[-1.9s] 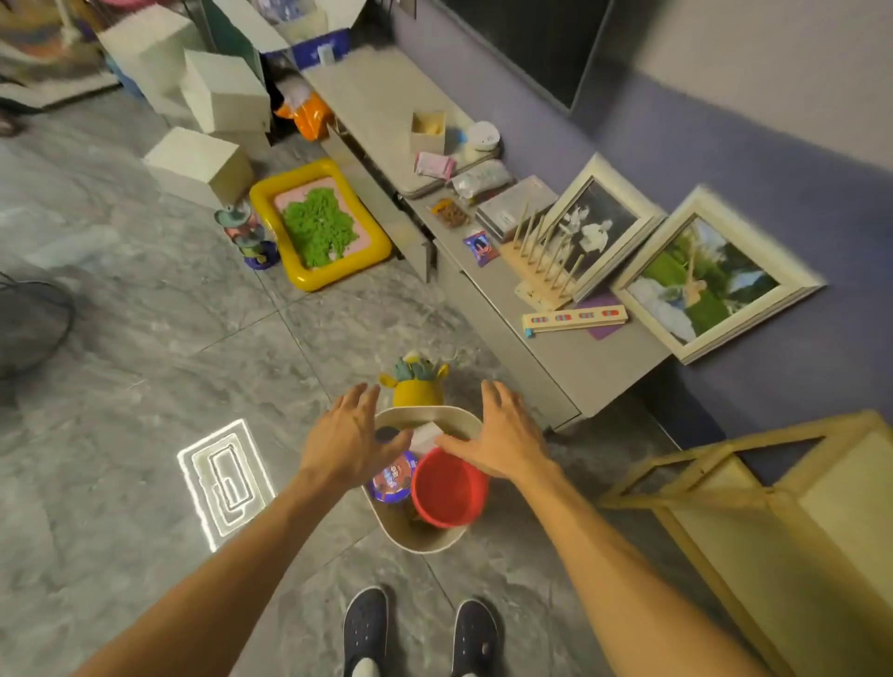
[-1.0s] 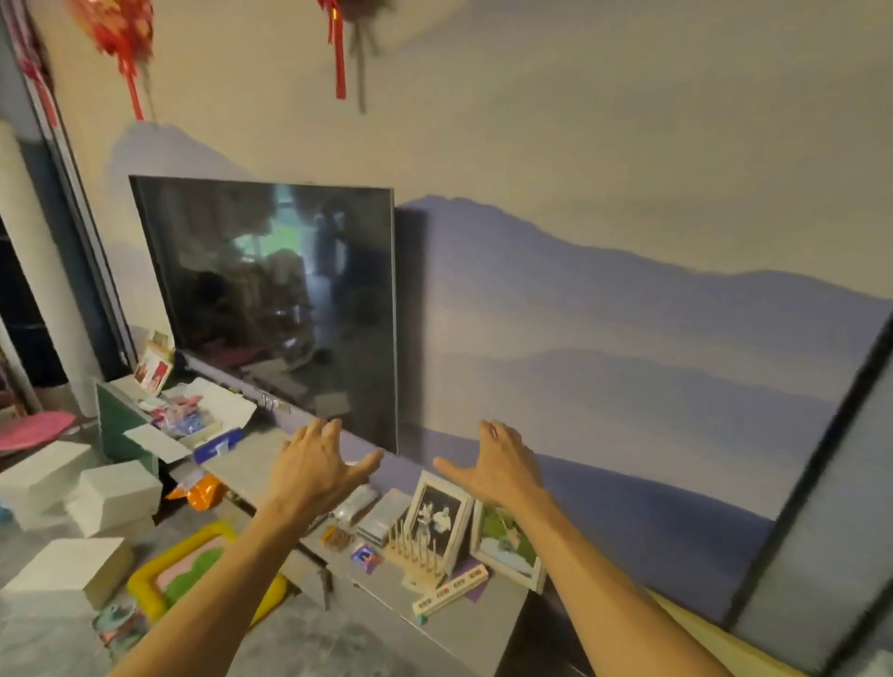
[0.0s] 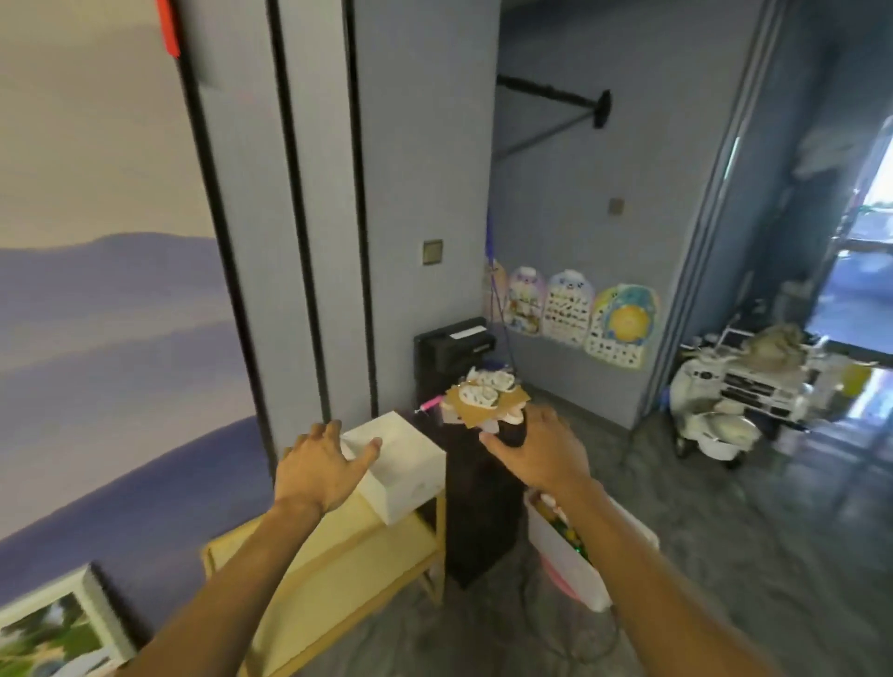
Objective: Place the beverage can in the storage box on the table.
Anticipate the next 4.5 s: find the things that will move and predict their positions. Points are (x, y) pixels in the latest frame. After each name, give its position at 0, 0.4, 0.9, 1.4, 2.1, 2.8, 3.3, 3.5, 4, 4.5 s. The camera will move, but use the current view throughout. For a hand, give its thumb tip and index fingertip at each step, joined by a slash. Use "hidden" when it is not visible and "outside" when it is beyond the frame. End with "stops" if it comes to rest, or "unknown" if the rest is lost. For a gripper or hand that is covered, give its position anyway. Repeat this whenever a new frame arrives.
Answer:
row of red beverage cans: hidden (577, 492) (577, 492) (577, 492) (576, 494) (579, 491) (573, 399) (554, 371) (454, 357) (334, 399)
left hand: (381, 434)/(341, 422) (543, 406)/(499, 401) (591, 399)/(555, 391) (583, 408)/(556, 411) (582, 481)/(556, 471) (579, 491)/(565, 482) (572, 408)/(554, 399) (547, 385)/(533, 368) (438, 376)/(429, 356) (317, 422)/(287, 402)
right hand: (478, 432)/(522, 405) (633, 424)/(678, 416) (642, 422)/(680, 427) (600, 416)/(630, 423) (578, 495)/(583, 494) (580, 489)/(581, 477) (574, 406)/(583, 389) (565, 372)/(568, 351) (460, 357)/(458, 331) (343, 397)/(344, 366)

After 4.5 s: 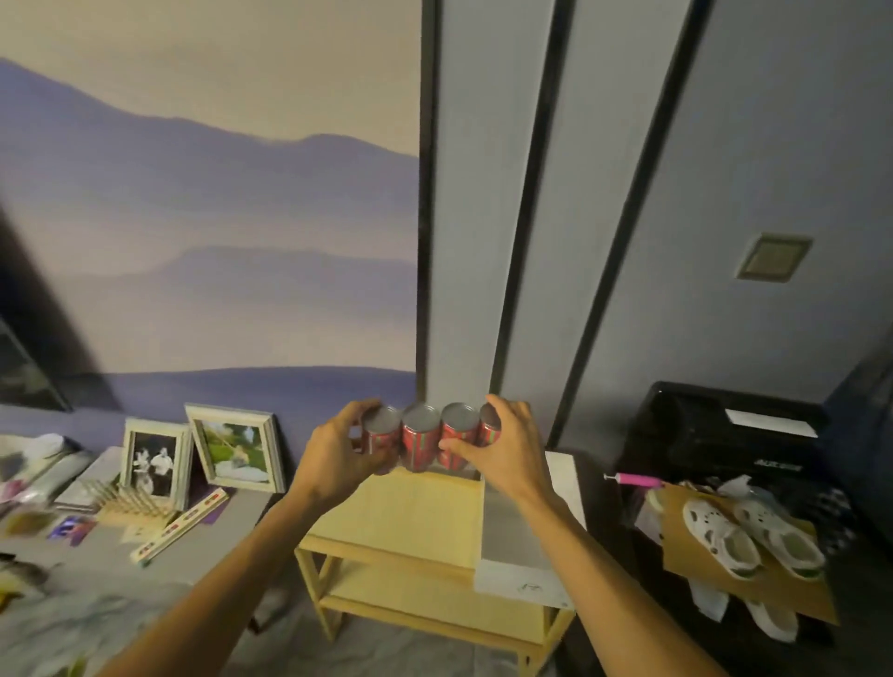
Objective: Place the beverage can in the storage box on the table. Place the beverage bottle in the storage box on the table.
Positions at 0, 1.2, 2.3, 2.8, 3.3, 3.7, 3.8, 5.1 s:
row of red beverage cans: (434, 436) (423, 460) (435, 482) stops
left hand: (395, 453)/(381, 404) (400, 473)/(399, 446) (415, 437)/(405, 419) (380, 323)/(358, 313) (352, 347)/(346, 319) (477, 521)/(477, 449) (548, 615)/(538, 518) outside
right hand: (440, 443)/(487, 393) (425, 463)/(460, 451) (429, 434)/(463, 421) (454, 339)/(503, 330) (452, 390)/(542, 386) (601, 641)/outside outside outside

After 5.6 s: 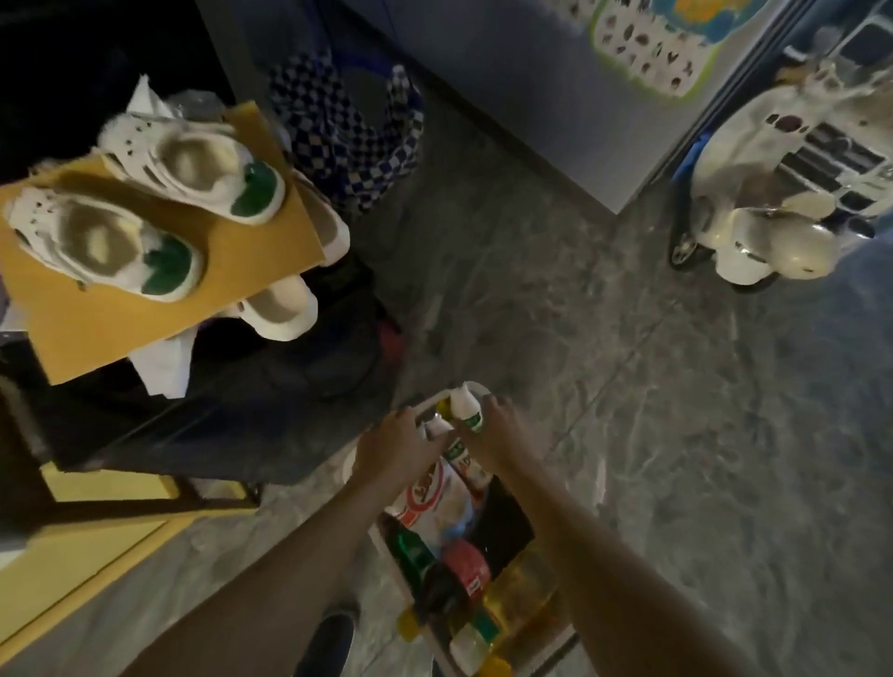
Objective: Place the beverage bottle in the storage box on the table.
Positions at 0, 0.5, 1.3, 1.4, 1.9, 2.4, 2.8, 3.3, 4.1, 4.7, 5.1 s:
small white AD drink bottle: (456, 452) (462, 455) (434, 302) (355, 259) hidden hidden hidden hidden outside outside outside
small white AD drink bottle: (467, 408) (467, 399) (565, 283) (563, 222) hidden hidden hidden hidden outside outside outside
left hand: (457, 423)/(423, 429) (459, 419)/(444, 424) (486, 260)/(424, 219) (427, 175)/(350, 130) unknown
right hand: (449, 418)/(476, 406) (457, 403)/(468, 389) (564, 222)/(572, 235) (566, 99)/(574, 128) unknown

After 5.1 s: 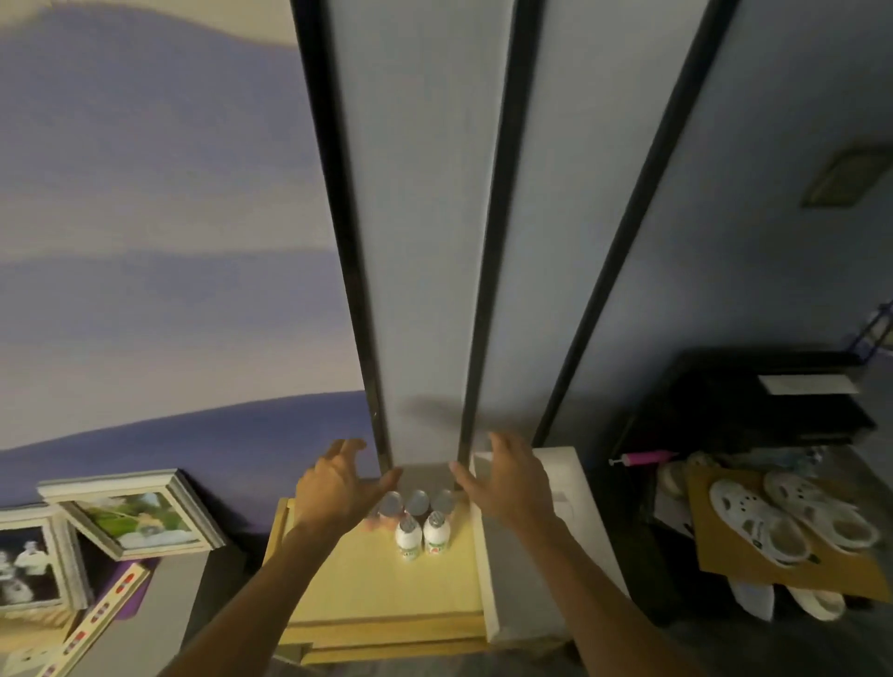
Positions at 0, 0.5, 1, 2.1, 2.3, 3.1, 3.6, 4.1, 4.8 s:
left hand: (408, 464)/(367, 434) (415, 473)/(370, 407) outside/(627, 615) outside outside outside outside outside outside
right hand: (452, 459)/(487, 436) (549, 510)/(632, 471) outside outside outside outside outside outside outside

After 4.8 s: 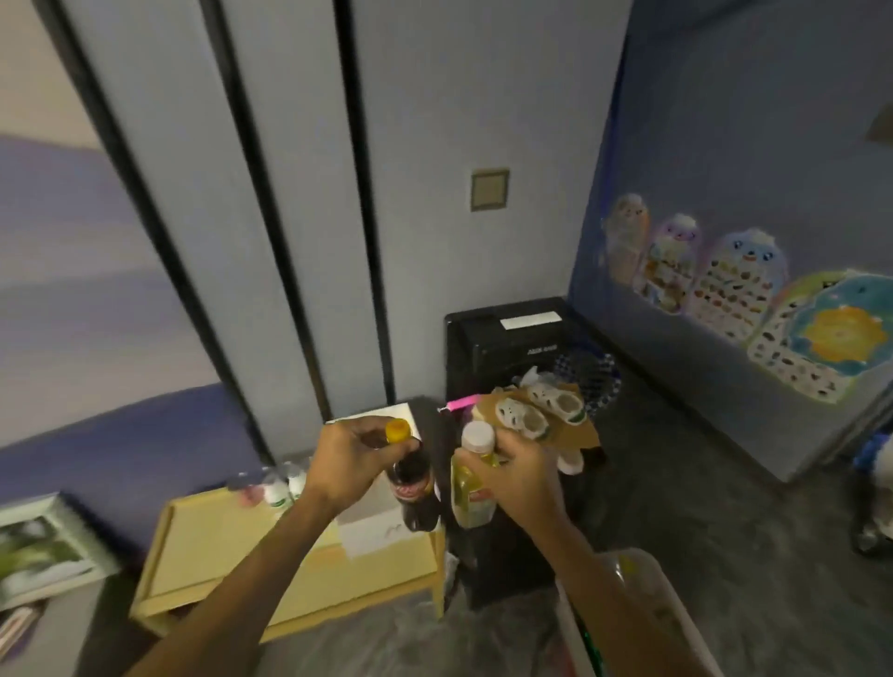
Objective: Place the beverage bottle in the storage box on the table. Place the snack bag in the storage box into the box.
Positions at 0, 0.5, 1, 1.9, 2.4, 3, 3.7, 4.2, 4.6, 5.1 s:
cola bottle with yellow cap: (410, 482) (105, 517) (75, 486) (167, 481) stops
yellow drink bottle with white cap: (474, 480) (210, 497) (155, 479) (199, 473) (206, 482) stops
left hand: (412, 447)/(408, 433) (105, 471)/(97, 463) (71, 448)/(64, 442) (161, 464)/(160, 460) (166, 464)/(163, 458) (158, 426)/(146, 413) (180, 385)/(190, 352) (323, 526)/(349, 448) (496, 673)/(493, 531) (612, 641)/(582, 537)
right hand: (470, 439)/(486, 455) (191, 471)/(217, 460) (135, 455)/(161, 441) (184, 463)/(202, 461) (185, 482)/(208, 466) (188, 425)/(227, 407) (235, 396)/(321, 385) (394, 620)/(534, 656) outside outside

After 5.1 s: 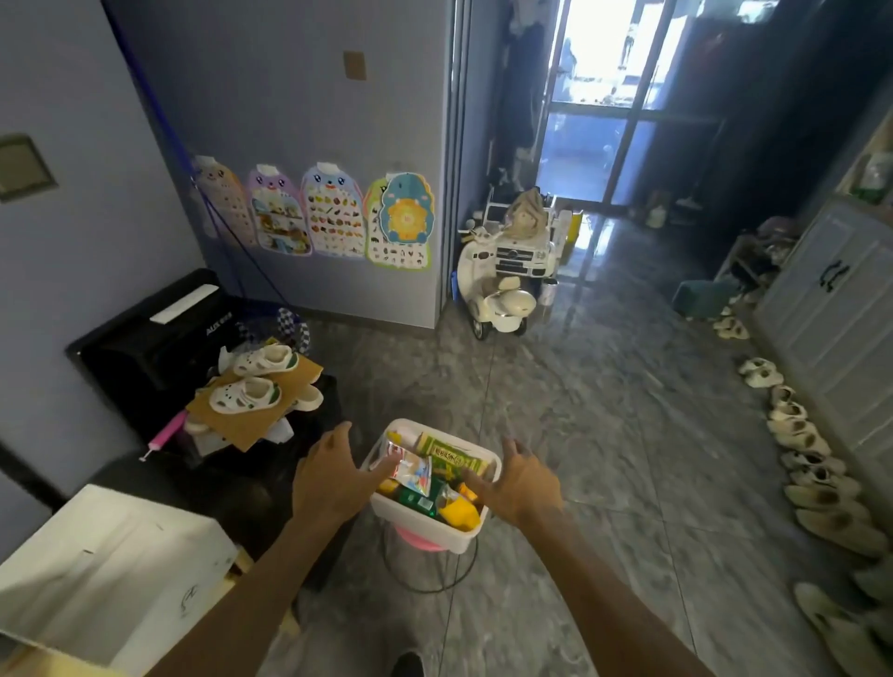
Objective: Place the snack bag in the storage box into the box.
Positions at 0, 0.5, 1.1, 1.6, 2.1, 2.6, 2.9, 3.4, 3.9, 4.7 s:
white and red snack bag: (406, 469) (406, 469) (405, 464) (407, 446) (385, 374) (297, 351) (165, 408) outside (25, 573) (15, 576)
clear and yellow snack bag: (456, 510) (456, 510) (448, 508) (442, 490) (432, 390) (352, 328) (243, 363) (86, 449) (80, 527) (74, 529)
left hand: (405, 450)/(348, 420) (411, 416)/(372, 417) (404, 458)/(373, 448) (394, 441)/(387, 425) (372, 373)/(358, 359) (279, 359)/(256, 345) (139, 422)/(99, 414) outside (11, 571)/outside (2, 558)/outside
right hand: (458, 463)/(504, 432) (441, 465)/(463, 451) (440, 518)/(449, 495) (444, 505)/(443, 478) (441, 392)/(438, 378) (362, 330)/(354, 312) (252, 360)/(235, 334) (84, 444)/(93, 440) (56, 521)/(91, 526) (25, 523)/(54, 521)

